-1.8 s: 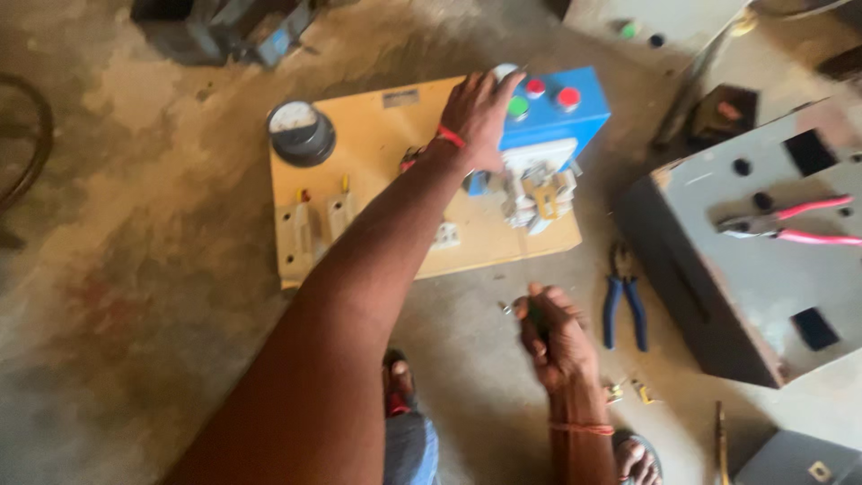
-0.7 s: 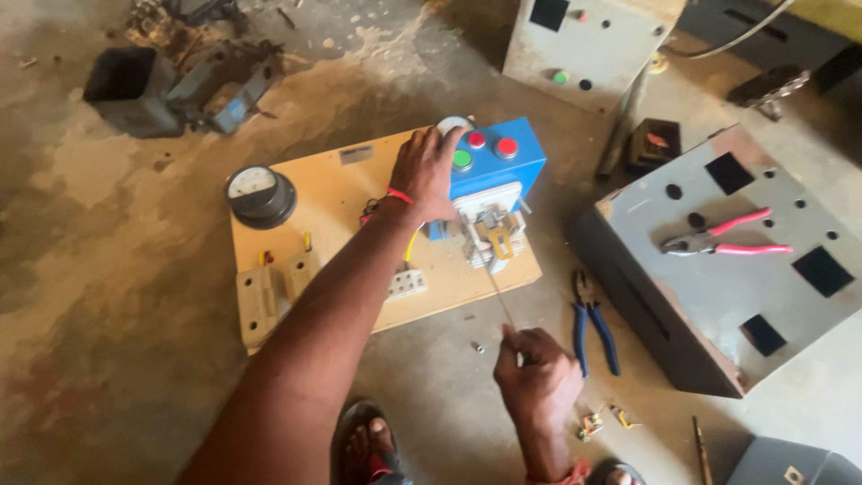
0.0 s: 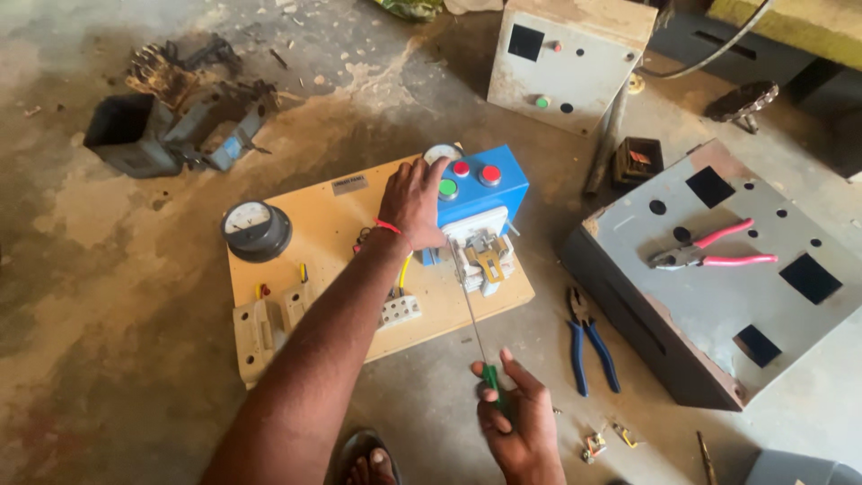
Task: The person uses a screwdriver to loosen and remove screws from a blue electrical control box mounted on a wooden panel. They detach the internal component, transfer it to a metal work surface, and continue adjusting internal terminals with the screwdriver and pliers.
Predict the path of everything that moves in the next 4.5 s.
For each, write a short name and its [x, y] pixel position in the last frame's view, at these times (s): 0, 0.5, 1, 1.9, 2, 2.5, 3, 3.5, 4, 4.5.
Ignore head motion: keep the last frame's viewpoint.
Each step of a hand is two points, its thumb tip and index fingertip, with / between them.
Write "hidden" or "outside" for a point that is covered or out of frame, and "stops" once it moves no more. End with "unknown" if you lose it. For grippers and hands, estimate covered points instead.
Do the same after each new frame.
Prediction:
green-handled screwdriver: [481, 348] [486, 339] [494, 341] [492, 342] [508, 335] [509, 326] [506, 331] [512, 326] [500, 337] [512, 338]
left hand: [444, 239]/[447, 156] [445, 237]/[448, 156] [443, 238]/[447, 157] [439, 237]/[446, 157] [449, 242]/[446, 158] [444, 238]/[449, 158] [445, 238]/[449, 158] [446, 241]/[447, 156] [445, 241]/[448, 156] [446, 240]/[470, 161]
right hand: [493, 361]/[493, 361] [514, 359]/[513, 364] [512, 355]/[513, 357] [504, 357]/[505, 368] [517, 351]/[516, 364] [518, 349]/[511, 359] [512, 350]/[508, 355] [518, 340]/[522, 347] [502, 358]/[509, 367] [566, 372]/[542, 391]

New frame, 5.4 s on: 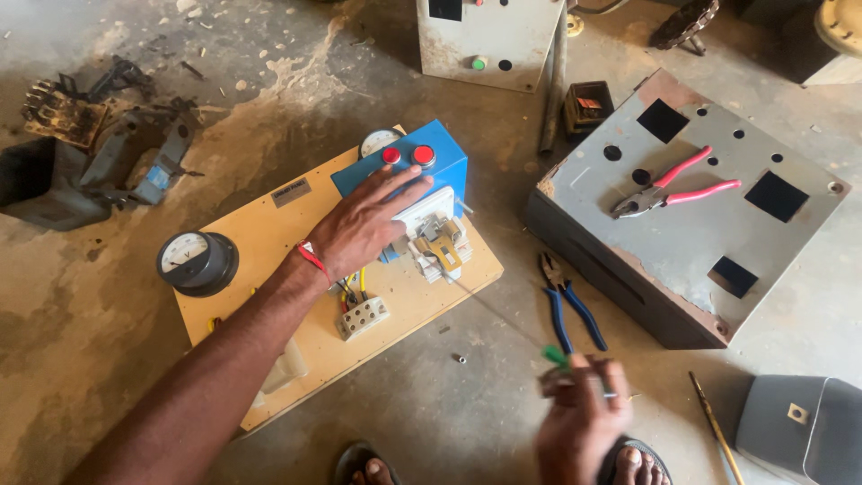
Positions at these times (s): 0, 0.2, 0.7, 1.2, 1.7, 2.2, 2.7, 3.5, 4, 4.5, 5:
green-handled screwdriver: [528, 337] [604, 335] [574, 335] [589, 327] [683, 297] [632, 319] [483, 317] [506, 330] [552, 262] [506, 302] [494, 315]
wooden panel with blue control box: [337, 269] [338, 269] [338, 269] [338, 269] [338, 269] [338, 269] [346, 272] [356, 256] [362, 250] stops
left hand: [392, 232]/[383, 239] [392, 236]/[389, 230] [393, 239]/[380, 243] [399, 236]/[402, 220] [549, 408]/[541, 406] [502, 242]/[508, 204] [436, 218]/[408, 145] [444, 177]/[417, 111] [450, 182]/[417, 118] stops
right hand: [579, 361]/[580, 373] [654, 367]/[653, 388] [634, 370]/[634, 386] [663, 371]/[644, 385] [667, 354]/[667, 370] [586, 332]/[580, 354] [459, 323]/[465, 316] [468, 332]/[475, 323] [527, 278]/[518, 285] [487, 308]/[473, 314] [471, 342]/[487, 334]

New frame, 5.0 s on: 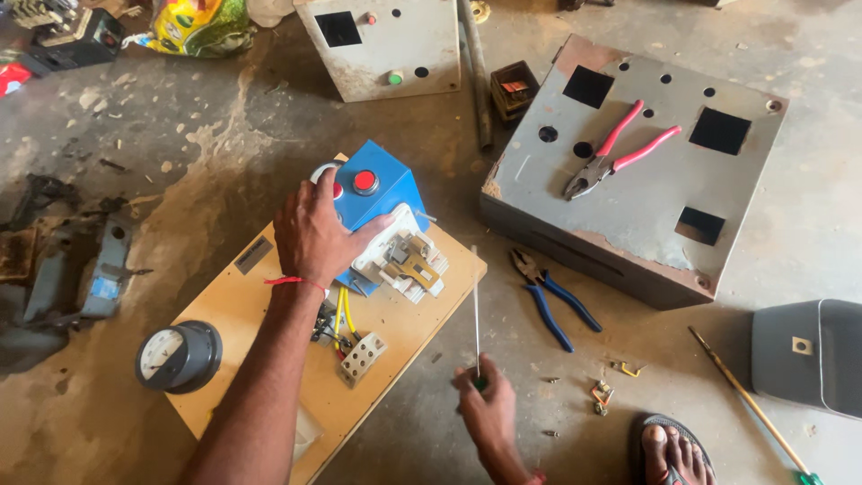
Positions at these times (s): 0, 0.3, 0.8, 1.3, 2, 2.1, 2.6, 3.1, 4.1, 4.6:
green-handled screwdriver: [477, 334] [485, 375] [456, 380] [448, 350] stops
right hand: [460, 370]/[477, 354] [495, 415]/[493, 426] [479, 414]/[497, 435] [469, 369]/[490, 394] [471, 358]/[484, 377] [468, 355]/[478, 379] [466, 358]/[463, 385] [468, 356]/[467, 377] [470, 357]/[472, 375] [475, 353]/[475, 364]

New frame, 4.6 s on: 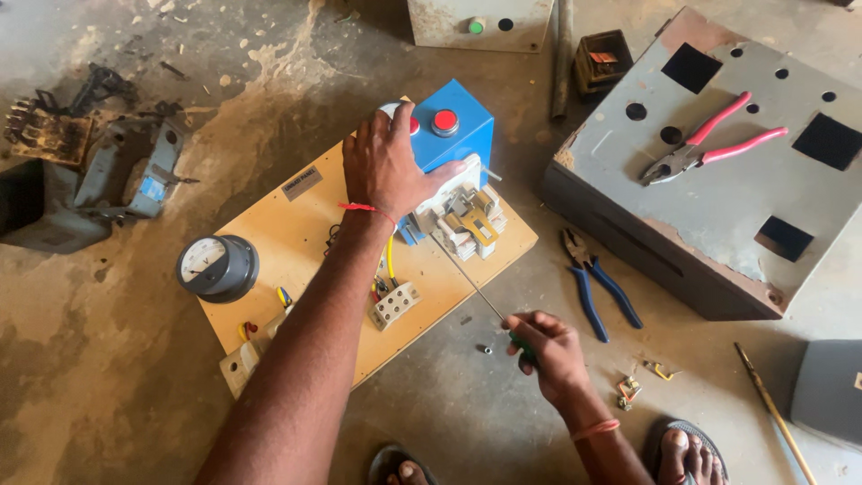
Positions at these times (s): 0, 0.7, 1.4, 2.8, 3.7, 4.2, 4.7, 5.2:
green-handled screwdriver: [493, 309] [484, 314] [487, 355] [480, 347] [481, 362] [483, 361] [479, 356] [490, 351]
wooden panel with blue control box: [364, 242] [366, 242] [372, 268] [364, 266] stops
left hand: [460, 166]/[407, 102] [460, 170]/[410, 102] [417, 245]/[401, 227] [477, 325]/[489, 334] [469, 323]/[483, 330] [469, 319]/[483, 327] [469, 322]/[483, 329] [471, 313]/[486, 319]
right hand: [517, 321]/[516, 331] [512, 319]/[513, 337] [519, 371]/[515, 380] [507, 370]/[498, 373] [486, 382]/[484, 393] [506, 380]/[492, 390] [503, 377]/[486, 384] [493, 380]/[507, 383]

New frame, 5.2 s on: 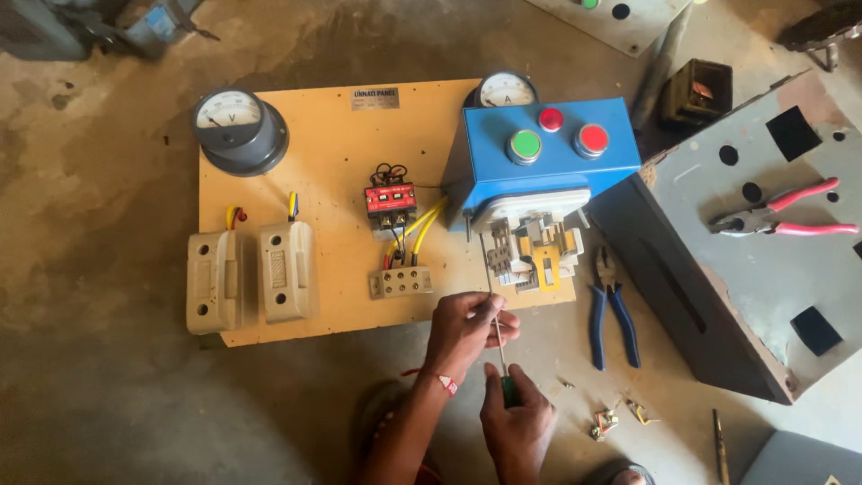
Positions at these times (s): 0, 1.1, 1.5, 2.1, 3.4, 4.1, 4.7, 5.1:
right hand: [491, 374]/[502, 380] [509, 368]/[490, 374] [484, 371]/[490, 382] [514, 369]/[501, 401] [501, 372]/[495, 399] [511, 375]/[494, 392] [512, 374]/[497, 391] [504, 373]/[496, 393]

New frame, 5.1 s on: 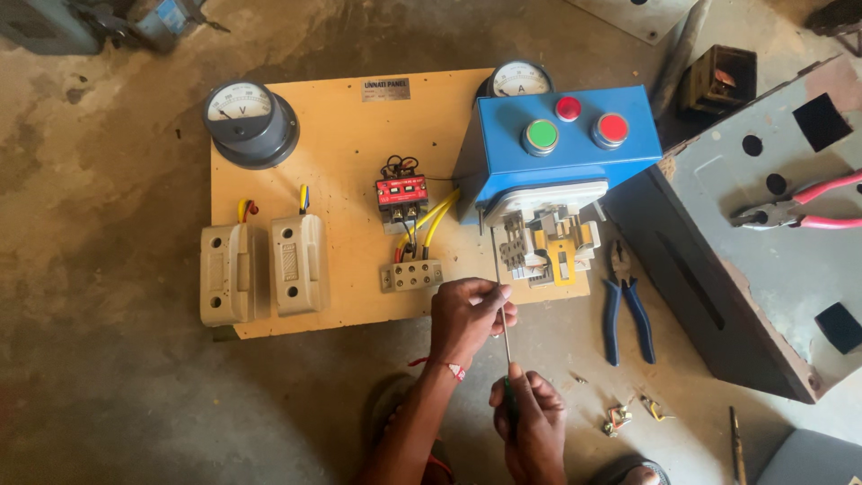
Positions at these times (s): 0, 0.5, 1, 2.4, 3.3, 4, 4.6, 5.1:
left hand: [507, 287]/[509, 300] [506, 281]/[508, 288] [509, 277]/[513, 283] [506, 193]/[543, 83] [513, 198]/[549, 79] [513, 197]/[549, 74] [511, 202]/[546, 78] [516, 199]/[551, 66]
right hand: [516, 368]/[507, 387] [508, 359]/[496, 385] [520, 357]/[516, 370] [552, 358]/[542, 375] [549, 365]/[551, 384] [527, 389]/[525, 399] [544, 388]/[545, 403] [522, 401]/[520, 402]

